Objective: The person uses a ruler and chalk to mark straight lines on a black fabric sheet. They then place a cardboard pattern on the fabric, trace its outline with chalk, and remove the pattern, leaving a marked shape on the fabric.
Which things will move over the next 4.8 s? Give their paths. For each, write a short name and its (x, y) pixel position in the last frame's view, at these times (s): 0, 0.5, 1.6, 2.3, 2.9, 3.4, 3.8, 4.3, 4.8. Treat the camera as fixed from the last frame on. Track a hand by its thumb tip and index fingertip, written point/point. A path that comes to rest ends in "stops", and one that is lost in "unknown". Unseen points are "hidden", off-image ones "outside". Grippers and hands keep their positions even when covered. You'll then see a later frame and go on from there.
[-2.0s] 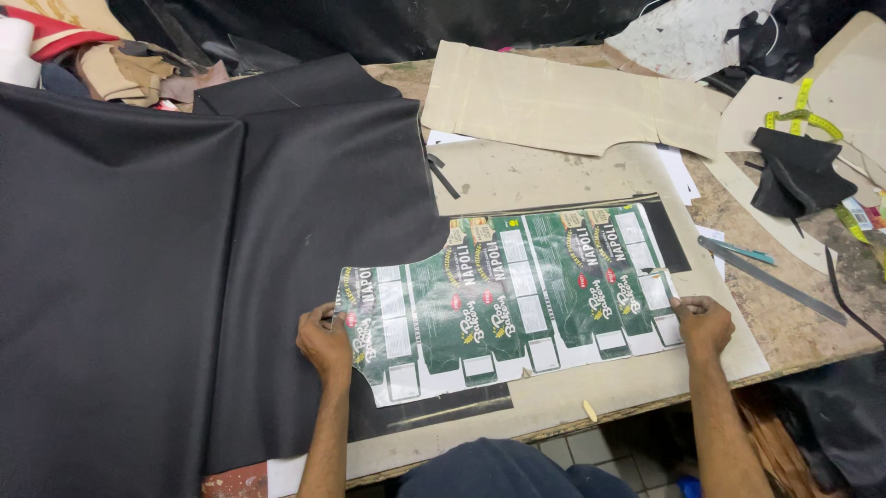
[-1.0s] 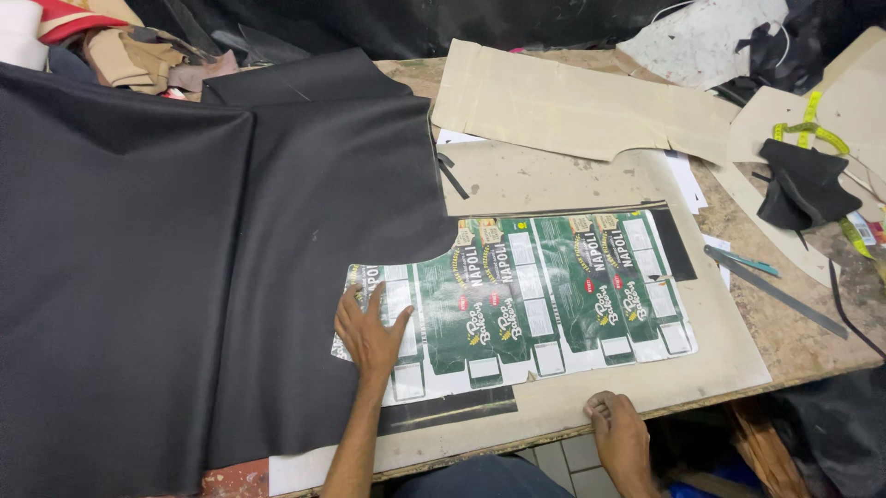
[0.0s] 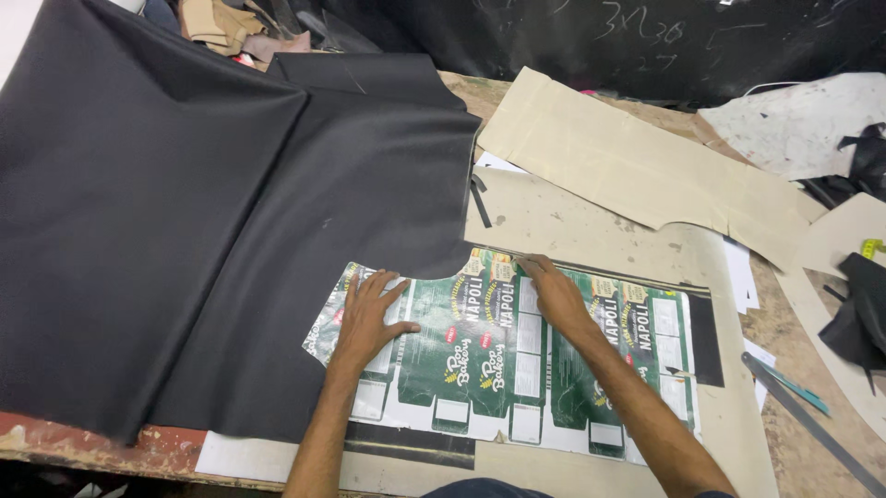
pale yellow tailor's chalk: (518, 259) (515, 258) hidden hidden hidden hidden (727, 389) stops
left hand: (420, 332)/(404, 284) (418, 337)/(406, 286) (411, 309)/(348, 256) (411, 307)/(351, 254) (413, 308)/(354, 256) (396, 302)/(341, 260) (364, 373)/(312, 333) (347, 357)/(316, 334) (343, 347)/(322, 333)
right hand: (537, 285)/(520, 258) (533, 284)/(518, 255) (392, 280)/(387, 274) (471, 280)/(461, 277) (500, 243)/(494, 239) (521, 261)/(511, 248) (724, 390)/(731, 382) (428, 381)/(479, 324) (356, 342)/(396, 303)

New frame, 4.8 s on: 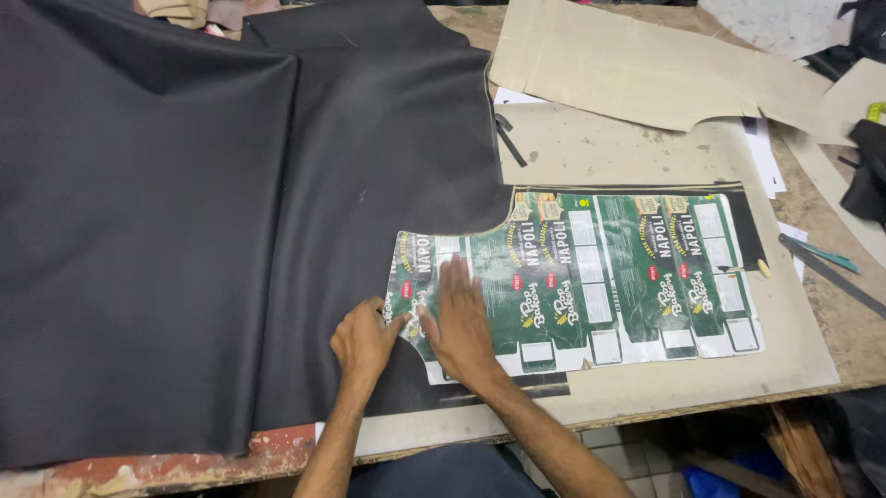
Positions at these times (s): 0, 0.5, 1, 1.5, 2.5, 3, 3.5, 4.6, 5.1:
green printed cardboard pattern: (568, 281) (568, 281) (568, 281) (568, 281) (691, 228) (777, 152) (838, 99) hidden hidden
left hand: (408, 317)/(382, 309) (413, 317)/(390, 316) (414, 318)/(390, 319) (411, 310)/(393, 307) (372, 254)/(381, 229) (327, 378)/(302, 362) (323, 382)/(299, 372) (319, 394)/(305, 381) (315, 394)/(300, 383)
right hand: (424, 309)/(452, 264) (442, 270)/(476, 227) (491, 258)/(509, 219) (542, 309)/(556, 266) outside unknown

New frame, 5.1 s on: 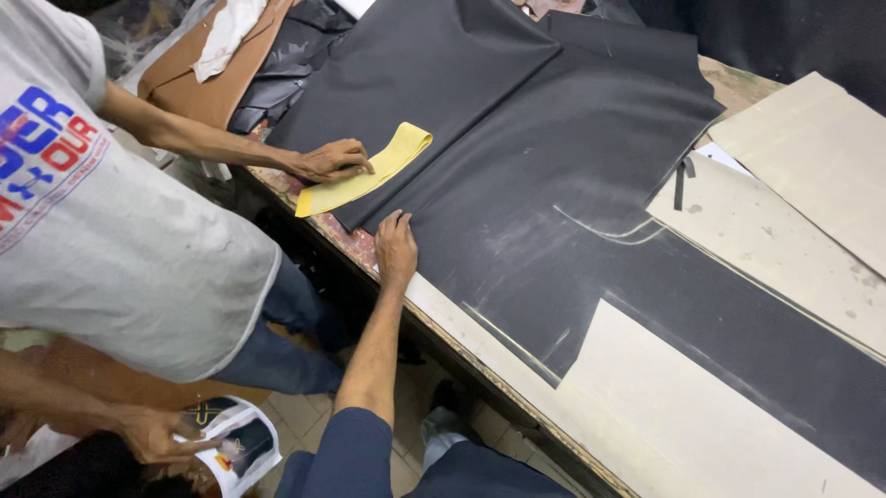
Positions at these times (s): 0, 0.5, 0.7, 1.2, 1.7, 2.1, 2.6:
pale yellow tailor's chalk: outside outside outside outside outside outside (603, 389)

